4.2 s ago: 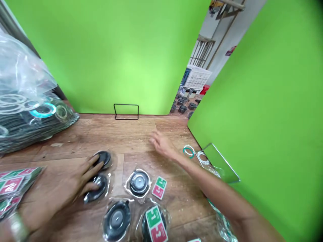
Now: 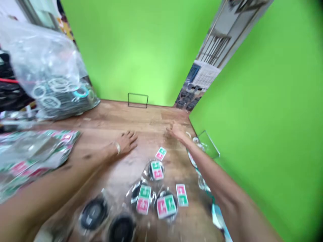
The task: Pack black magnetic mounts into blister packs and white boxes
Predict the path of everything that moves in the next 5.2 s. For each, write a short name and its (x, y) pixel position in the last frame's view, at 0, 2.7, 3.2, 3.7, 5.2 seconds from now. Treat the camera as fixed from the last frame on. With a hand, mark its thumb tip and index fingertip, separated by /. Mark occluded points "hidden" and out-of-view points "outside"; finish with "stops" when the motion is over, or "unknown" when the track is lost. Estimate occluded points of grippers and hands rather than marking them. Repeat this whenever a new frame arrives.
right hand: (167, 129)/(169, 125) (167, 119)/(166, 119) outside outside outside

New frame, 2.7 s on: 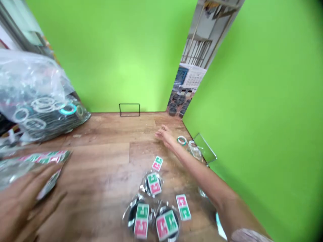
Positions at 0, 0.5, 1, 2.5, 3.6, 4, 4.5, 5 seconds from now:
right hand: (160, 125)/(159, 124) outside outside outside outside outside outside outside

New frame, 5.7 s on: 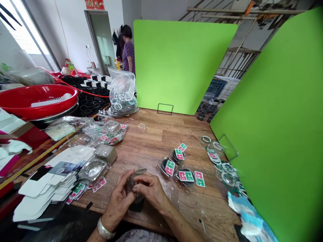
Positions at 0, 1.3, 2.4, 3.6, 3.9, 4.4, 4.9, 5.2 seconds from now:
stack of clear blister shells: (135, 182) hidden (122, 182) (128, 184) (130, 184) (129, 185) (130, 185) (119, 183)
clear blister shell: hidden (142, 170) (134, 127) stops
clear blister shell: hidden hidden (142, 163) (149, 120) stops
right hand: (132, 187)/(132, 183) (143, 174)/(144, 184) (142, 176)/(141, 183) (129, 190)/(124, 194) (126, 189)/(126, 193) (128, 189)/(126, 193) (132, 191)/(128, 196) (145, 173)/(141, 174)

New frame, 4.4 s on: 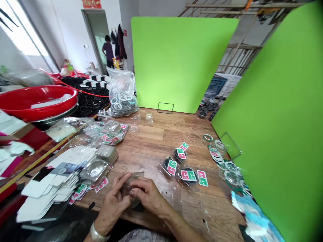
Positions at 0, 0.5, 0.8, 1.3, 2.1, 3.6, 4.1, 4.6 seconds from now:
stack of clear blister shells: (131, 185) (132, 184) (121, 183) (130, 184) stops
clear blister shell: hidden hidden (144, 158) (134, 130) stops
clear blister shell: hidden hidden hidden hidden hidden (152, 144) (161, 128) (161, 128)
left hand: (133, 192)/(132, 174) (131, 195)/(133, 174) (118, 184)/(116, 170) (130, 191)/(128, 175) (130, 193)/(128, 176) (123, 188)/(123, 171) (126, 190)/(127, 174) (131, 196)/(132, 176)
right hand: (130, 189)/(128, 193) (134, 190)/(130, 196) (146, 172)/(143, 173) (128, 188)/(125, 192) (130, 188)/(127, 195) (137, 179)/(134, 175) (136, 183)/(133, 193) (127, 190)/(124, 194)

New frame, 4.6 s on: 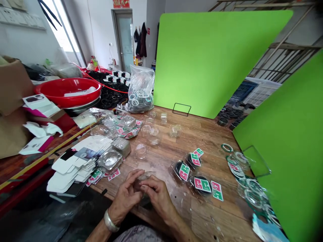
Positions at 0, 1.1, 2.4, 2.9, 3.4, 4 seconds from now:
clear blister shell: hidden (169, 142) (177, 139) stops
clear blister shell: hidden (141, 162) (146, 170) stops
green and white ring: (227, 148) (227, 148) (227, 148) (229, 146) (230, 144) (179, 194)
left hand: (142, 193)/(144, 173) (140, 181)/(147, 166) (180, 188)/(185, 177) unknown
right hand: (139, 185)/(135, 189) (165, 173)/(164, 158) (226, 198)/(220, 199) unknown

